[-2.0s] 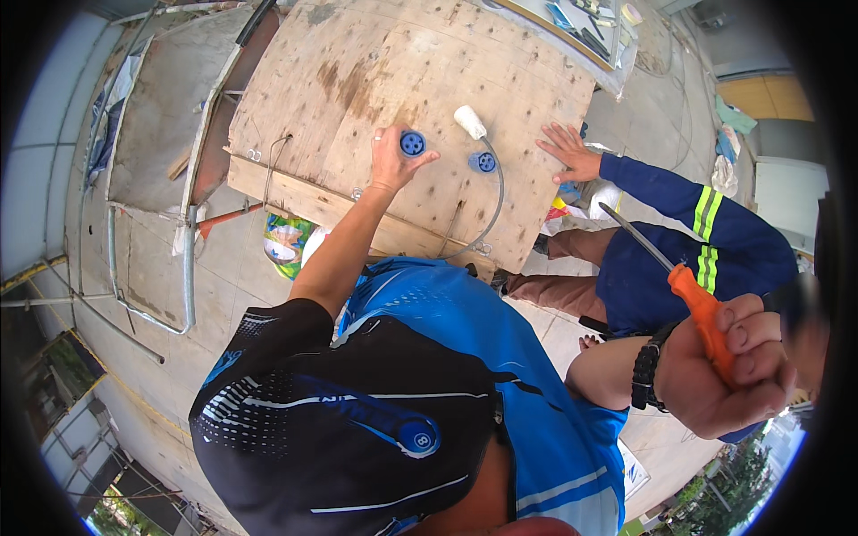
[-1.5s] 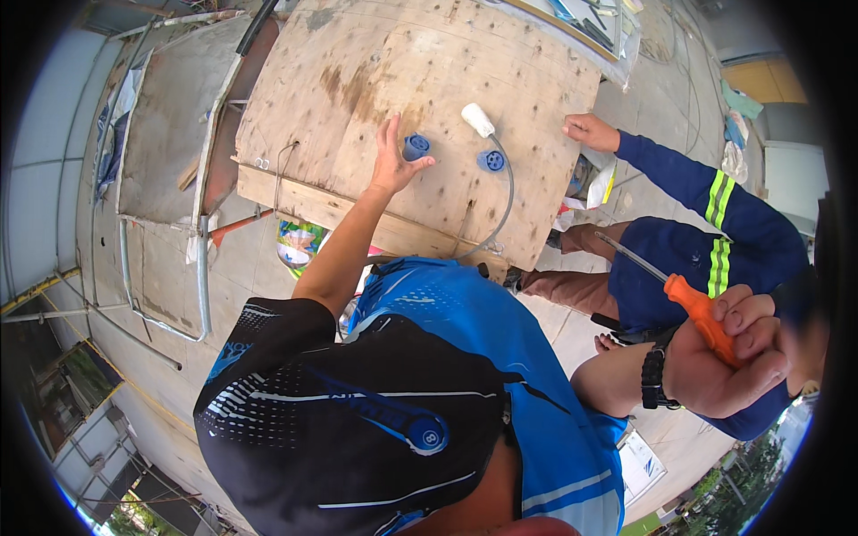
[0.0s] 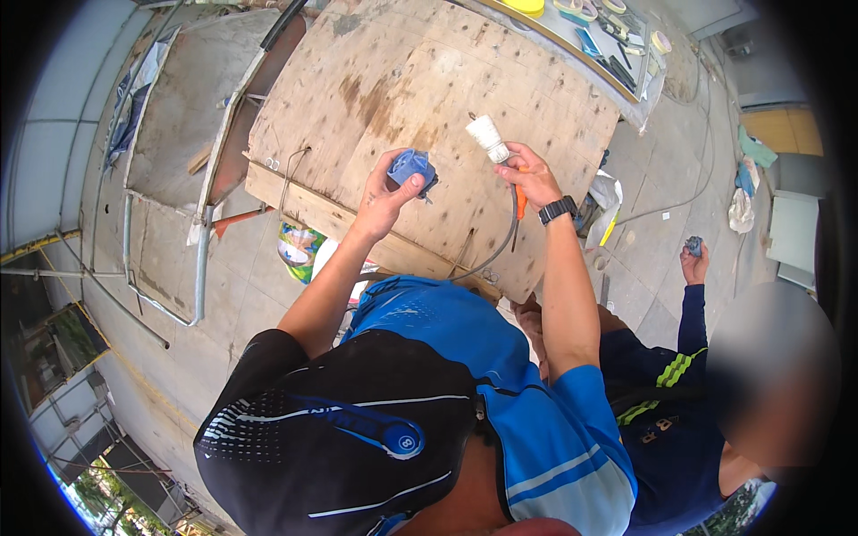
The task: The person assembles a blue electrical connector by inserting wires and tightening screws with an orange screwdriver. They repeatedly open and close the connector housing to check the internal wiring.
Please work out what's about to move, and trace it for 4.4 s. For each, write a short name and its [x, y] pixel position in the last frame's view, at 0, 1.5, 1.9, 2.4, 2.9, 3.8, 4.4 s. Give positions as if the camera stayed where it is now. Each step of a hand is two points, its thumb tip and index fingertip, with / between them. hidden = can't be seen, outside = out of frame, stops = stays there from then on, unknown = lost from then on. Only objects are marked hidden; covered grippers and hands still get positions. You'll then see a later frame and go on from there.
orange-handled screwdriver: [520, 201] [515, 293] [505, 284] [510, 287] [513, 290] [533, 262] [543, 260]
round blue connector: [412, 172] [420, 221] [410, 227] [436, 248] [437, 217] [459, 222] [472, 225]
grey cable with white connector housing: [488, 138] [476, 262] [472, 261] [491, 268] [504, 281] [506, 249] [514, 259]
left hand: [420, 176]/[413, 153] [456, 248]/[456, 235] [452, 242]/[448, 234] [477, 258]/[474, 251] [478, 225]/[468, 223] [488, 217]/[487, 213] [463, 174]/[490, 197]
right hand: [500, 168]/[500, 153] [485, 294]/[485, 269] [478, 295]/[483, 267] [469, 295]/[496, 263] [486, 298]/[505, 267] [519, 226]/[519, 229] [525, 234]/[524, 234]

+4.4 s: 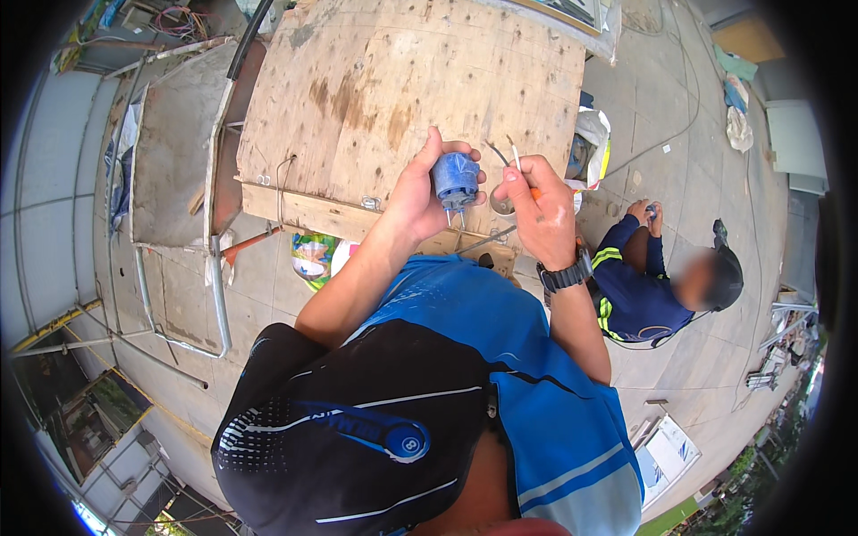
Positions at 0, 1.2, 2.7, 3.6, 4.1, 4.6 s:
orange-handled screwdriver: [535, 196] [517, 226] [544, 195] [489, 87] [481, 94] [475, 93]
round blue connector: [456, 180] [429, 154] [408, 182] [412, 175] [413, 185] [409, 183]
grey cable with white connector housing: [503, 200] [483, 221] [493, 144] stops
left hand: [432, 132]/[466, 148] [390, 121]/[434, 121] [383, 137]/[426, 140] [397, 138]/[426, 145] [400, 149]/[430, 156] [395, 150]/[426, 156]
right hand: [508, 174]/[509, 175] [484, 205]/[489, 198] [753, 178]/[721, 138] [579, 9]/[557, 1] [565, 15]/[547, 6] [561, 15]/[535, 12]

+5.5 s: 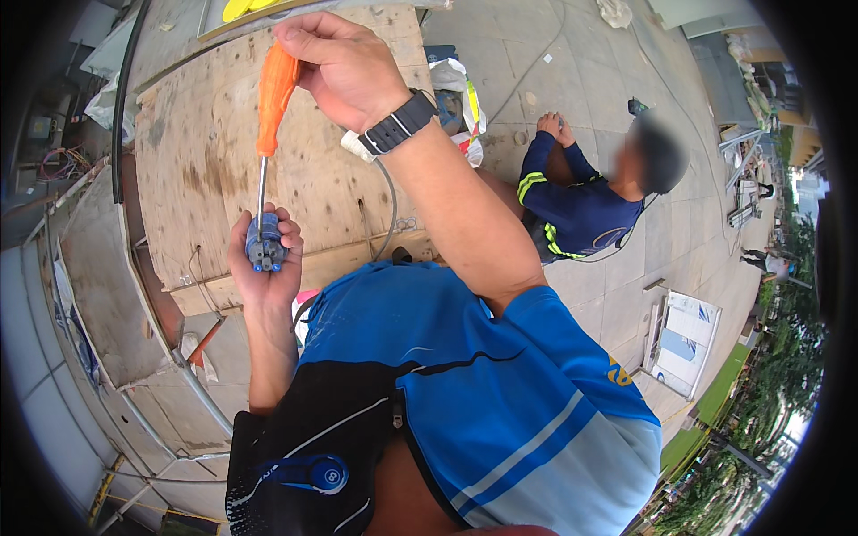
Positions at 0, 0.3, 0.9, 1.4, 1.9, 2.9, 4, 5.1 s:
orange-handled screwdriver: [268, 137] [267, 142] [297, 134] [284, 166] [315, 160] [310, 178] [262, 177] [289, 189]
round blue connector: [271, 240] [268, 242] [284, 238] [263, 247] [251, 258] [246, 268] [240, 257] [240, 265]
right hand: [290, 33]/[277, 33] [294, 30]/[276, 33] [341, 21]/[308, 13] [377, 26]/outside [422, 46]/outside [415, 67]/outside [318, 114]/outside [383, 93]/outside

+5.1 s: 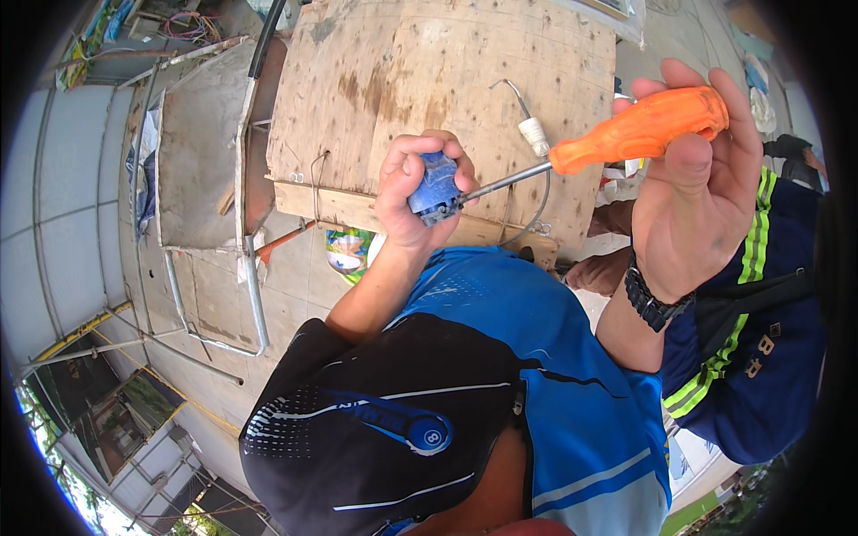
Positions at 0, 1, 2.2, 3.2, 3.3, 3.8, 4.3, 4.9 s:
orange-handled screwdriver: [574, 155] [590, 146] [600, 166] [600, 168] [619, 166] [663, 223] [671, 290] [672, 306]
round blue connector: [434, 188] [399, 182] [411, 187] [440, 189] [440, 190] [457, 172] [465, 161] [449, 160]
blue connector with hinge tab: [692, 181] [692, 181] [692, 181] [692, 181] [692, 181] [692, 181] [692, 181] [677, 191]
left hand: [401, 163]/[429, 142] [386, 151]/[414, 140] [401, 152]/[428, 145] [422, 155]/[451, 151] [418, 155]/[450, 151] [462, 141]/[475, 144] [475, 143]/[468, 136] [654, 165]/[650, 183]
right hand: [709, 155]/[714, 75] [618, 127]/[602, 70] [627, 148]/[624, 83] [717, 172]/[703, 99] [747, 184]/[738, 111] [728, 236]/[738, 208] [724, 309]/[731, 291] [711, 347]/[709, 332]

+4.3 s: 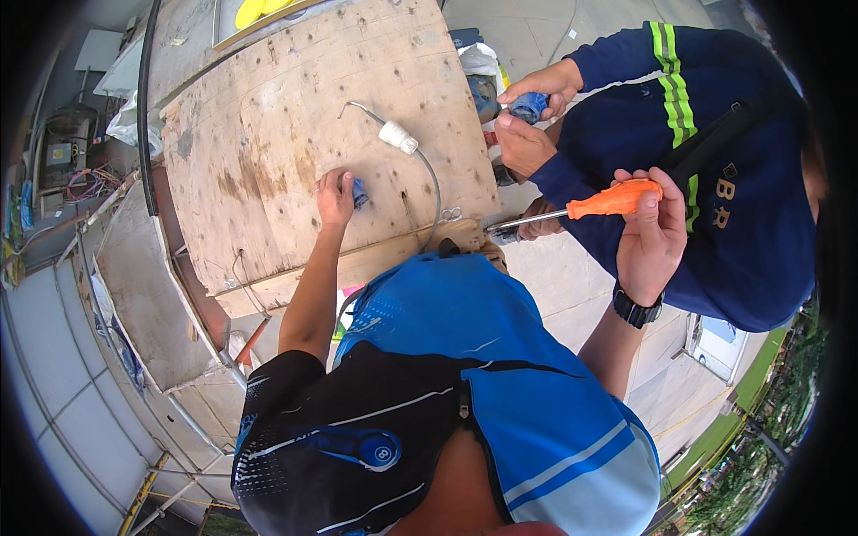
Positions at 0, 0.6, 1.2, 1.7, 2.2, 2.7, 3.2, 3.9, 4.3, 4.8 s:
orange-handled screwdriver: [582, 209] [601, 219] [568, 168] [559, 149] [552, 136] [554, 125] [537, 162] [520, 157] [521, 150] [499, 112]
blue connector with hinge tab: [528, 107] [528, 112] [374, 118] [266, 140] [279, 121] [262, 161] [257, 232] [238, 253] [236, 256] [244, 243]
left hand: [352, 174]/[345, 171] [517, 95]/[526, 113] [393, 105]/[437, 96] [317, 109]/[374, 96] [295, 110]/[352, 103] [288, 137]/[331, 118] [241, 199]/[302, 147] [237, 194]/[311, 146] [239, 183]/[317, 145] [212, 211]/[300, 152]
right hand: [652, 195]/[651, 170] [668, 234]/[658, 221] [630, 180]/[612, 163] [617, 161]/[591, 145] [607, 149]/[581, 134] [651, 138]/[616, 100] [706, 191]/[646, 101] [690, 163]/[621, 86] [695, 151]/[644, 63] [669, 82]/[639, 15]

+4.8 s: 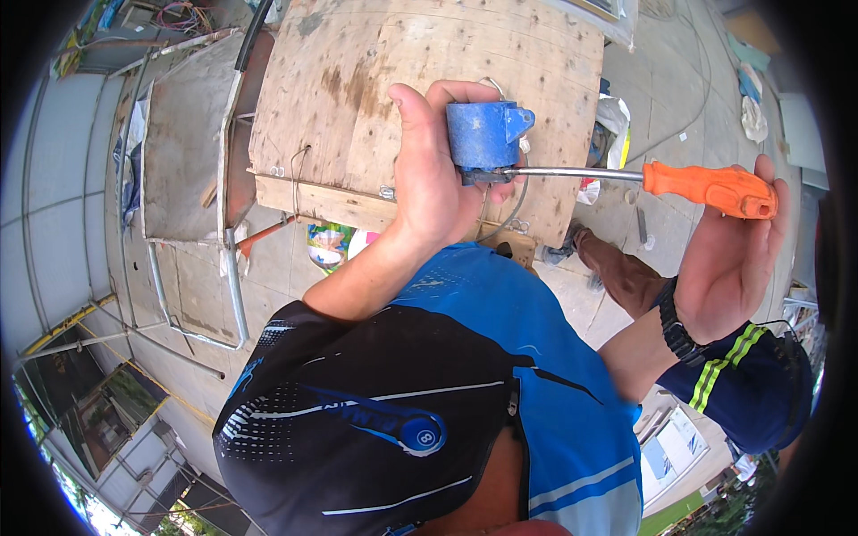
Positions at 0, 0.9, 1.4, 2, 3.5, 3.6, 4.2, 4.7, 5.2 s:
orange-handled screwdriver: [654, 178] [625, 169] [609, 171] [600, 162] [582, 148] [584, 148] [601, 175] [590, 188] [579, 156]
blue connector with hinge tab: [485, 139] [460, 137] [448, 137] [443, 129] [434, 130] [438, 130] [434, 139] [433, 144] [434, 135]
left hand: [378, 84]/[487, 94] [379, 90]/[465, 96] [375, 94]/[448, 98] [375, 90]/[441, 93] [378, 93]/[432, 96] [381, 92]/[434, 96] [372, 102]/[435, 96] [369, 114]/[429, 101] [388, 100]/[439, 101]
right hand: [775, 241]/[783, 186] [757, 221]/[754, 165] [745, 230]/[746, 173] [740, 216]/[746, 167] [719, 188]/[728, 130] [713, 191]/[719, 130] [715, 230]/[744, 174] [680, 237]/[733, 192] [684, 191]/[705, 143]

